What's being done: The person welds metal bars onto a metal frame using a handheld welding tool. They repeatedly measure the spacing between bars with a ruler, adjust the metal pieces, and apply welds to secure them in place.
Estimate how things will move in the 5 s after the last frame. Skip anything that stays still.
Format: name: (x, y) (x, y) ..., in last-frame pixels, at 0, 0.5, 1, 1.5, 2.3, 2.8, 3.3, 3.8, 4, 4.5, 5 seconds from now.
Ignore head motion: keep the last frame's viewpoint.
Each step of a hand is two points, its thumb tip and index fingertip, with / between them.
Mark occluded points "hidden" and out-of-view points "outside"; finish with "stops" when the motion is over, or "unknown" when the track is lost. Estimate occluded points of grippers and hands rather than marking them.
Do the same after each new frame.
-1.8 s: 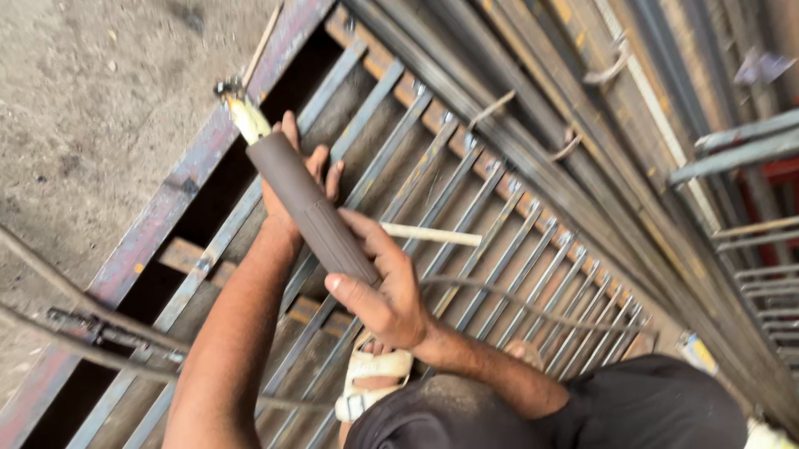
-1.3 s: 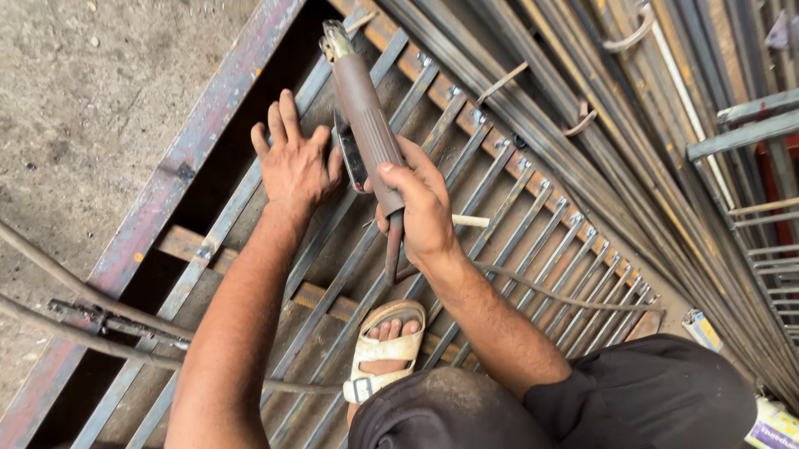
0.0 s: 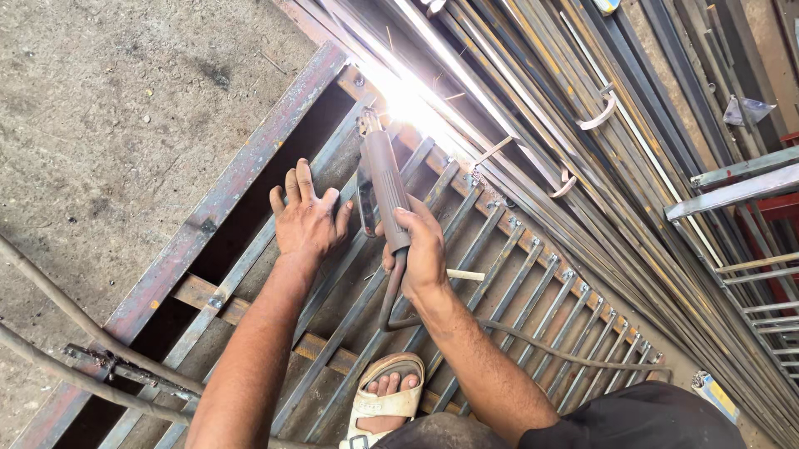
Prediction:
welding electrode holder: (385, 181) (379, 182) (379, 182) (380, 182) (252, 95) (267, 141) stops
small metal ruler: (463, 274) (463, 274) (463, 274) (463, 274) (463, 274) (416, 274) (410, 263) (409, 161) (411, 164) (411, 164) (385, 141)
left hand: (350, 204)/(332, 198) (351, 205)/(332, 200) (350, 205)/(331, 202) (350, 204)/(331, 201) (347, 202)/(331, 185) (340, 200)/(319, 184) (333, 190)/(302, 173) (331, 199)/(300, 179) stops
right hand: (404, 212)/(389, 194) (395, 210)/(386, 193) (395, 210)/(384, 192) (397, 210)/(388, 192) (252, 127)/(228, 73) (424, 250)/(425, 239) (434, 262)/(434, 256) (433, 182)/(435, 180) (438, 188)/(440, 186) (440, 189)/(442, 188) (412, 166)/(415, 164)

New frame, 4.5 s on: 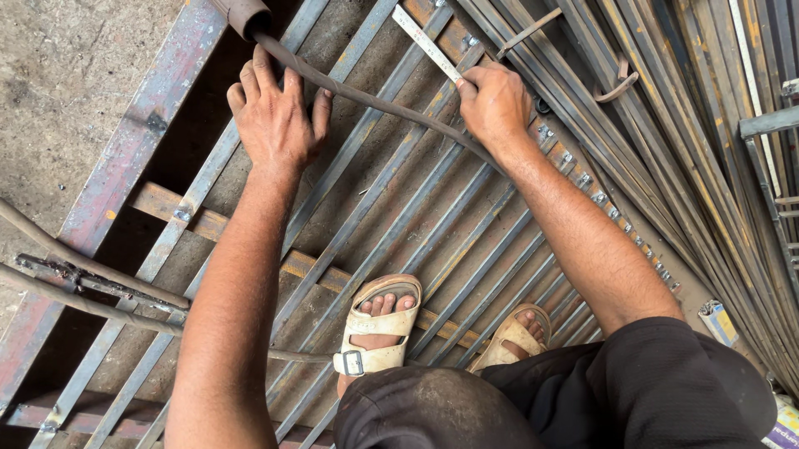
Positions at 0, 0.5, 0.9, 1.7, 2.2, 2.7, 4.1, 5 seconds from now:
welding electrode holder: (241, 14) (241, 14) (241, 14) (241, 14) (241, 14) (241, 14) (304, 30) (302, 30)
small metal ruler: (427, 45) (395, 9) (394, 10) (407, 1) outside (363, 33) (390, 51) (390, 51)
left hand: (324, 95)/(288, 72) (327, 97)/(291, 69) (326, 97)/(292, 70) (329, 95)/(294, 67) (332, 96)/(297, 67) (334, 97)/(299, 69) (313, 120)/(297, 79) (316, 108)/(299, 75)
right hand: (462, 83)/(465, 82) (430, 50)/(434, 48) (432, 51)/(436, 51) (439, 43)/(440, 41) outside (403, 53)/(414, 44) (313, 30)/(290, 56) (301, 21)/(283, 44)

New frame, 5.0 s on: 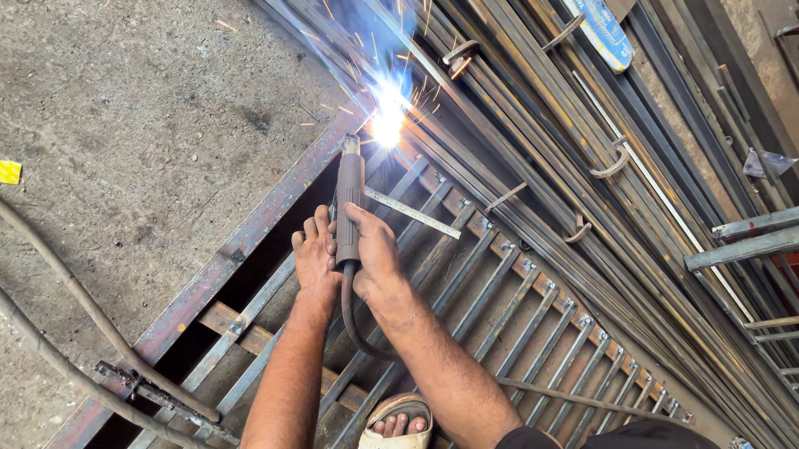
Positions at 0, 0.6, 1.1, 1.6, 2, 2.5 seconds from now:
welding electrode holder: (350, 202) (351, 202) (366, 198) (369, 200) (445, 166) (739, 327)
left hand: (344, 250)/(334, 225) (345, 250)/(333, 226) (351, 260)/(340, 229) (353, 254)/(339, 223) (369, 240)/(337, 212) (353, 245)/(327, 220)
right hand: (351, 198)/(336, 211) (352, 195)/(336, 208) (379, 197)/(355, 204) (384, 193)/(355, 201) (451, 197)/(439, 208) (702, 363)/(697, 347)

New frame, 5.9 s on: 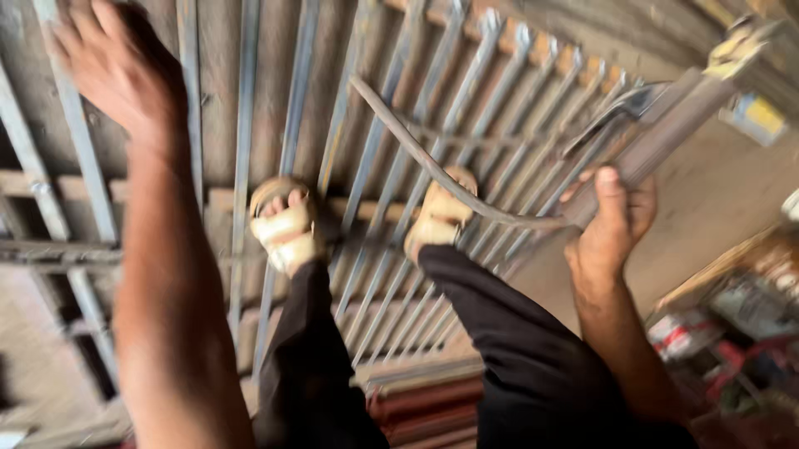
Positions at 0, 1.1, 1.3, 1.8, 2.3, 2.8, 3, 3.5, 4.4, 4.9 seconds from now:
welding electrode holder: (655, 131) outside outside outside (697, 400) (740, 415) (769, 446) outside outside outside
small metal ruler: hidden (47, 356) (51, 381) (162, 409) outside (335, 429) (370, 424) (375, 389) (374, 379) (419, 393)
left hand: (122, 6)/outside outside outside outside outside outside outside outside outside outside
right hand: (604, 173)/(615, 152) outside outside outside (671, 414)/(669, 405) (693, 426)/(746, 404) outside/(778, 441) outside outside (784, 386)/outside

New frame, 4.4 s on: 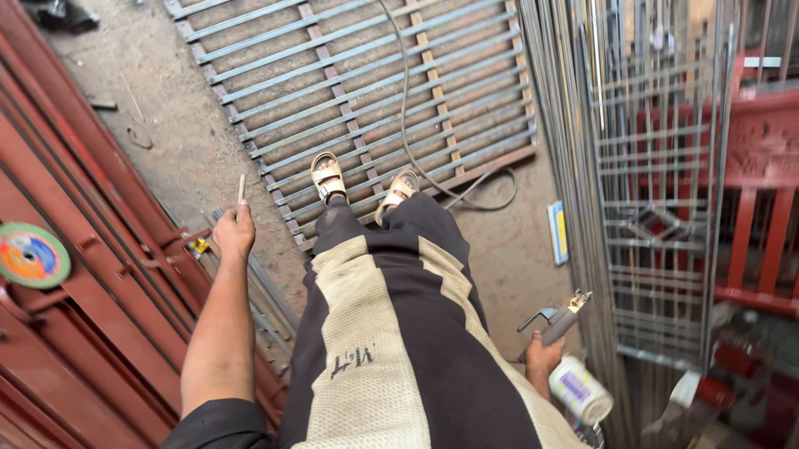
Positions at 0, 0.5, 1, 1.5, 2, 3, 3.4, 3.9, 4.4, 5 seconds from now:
welding electrode holder: (559, 324) (569, 239) (582, 242) (628, 304) (618, 319) (610, 321) (601, 309) (578, 296) (552, 199) (557, 235)
small metal ruler: (241, 191) (242, 252) (283, 307) (353, 367) (339, 353) (363, 343) (358, 364) (358, 364) (358, 364) hidden
left hand: (245, 197)/(242, 213) (279, 263)/(267, 274) (334, 329)/(320, 340) (379, 405)/(388, 417) (376, 401)/(378, 404) (392, 397)/(372, 408) (379, 400)/(370, 399) (365, 371)/(359, 366) (347, 326)/(335, 325) (633, 267)/(638, 230)
right hand: (535, 323)/(563, 326) (551, 253)/(581, 243) (565, 249)/(588, 235) (621, 321)/(638, 300) (613, 335)/(634, 319) (602, 335)/(622, 321) (593, 325)/(611, 310) (572, 312)/(587, 295) (548, 219)/(560, 203) (539, 241)/(565, 239)

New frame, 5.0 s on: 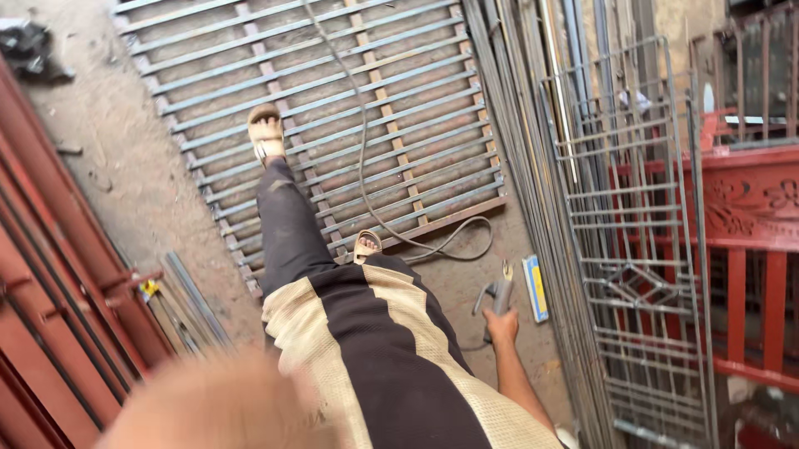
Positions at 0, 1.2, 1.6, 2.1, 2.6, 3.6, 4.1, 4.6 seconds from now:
welding electrode holder: (502, 297) outside outside outside outside outside outside outside
left hand: (258, 392)/(240, 345) (189, 16)/(212, 9) (212, 41)/(222, 37) outside outside outside outside/(268, 1) outside
right hand: (481, 303)/(512, 302) outside outside outside outside/(314, 4) outside outside/(318, 9) outside/(314, 5)

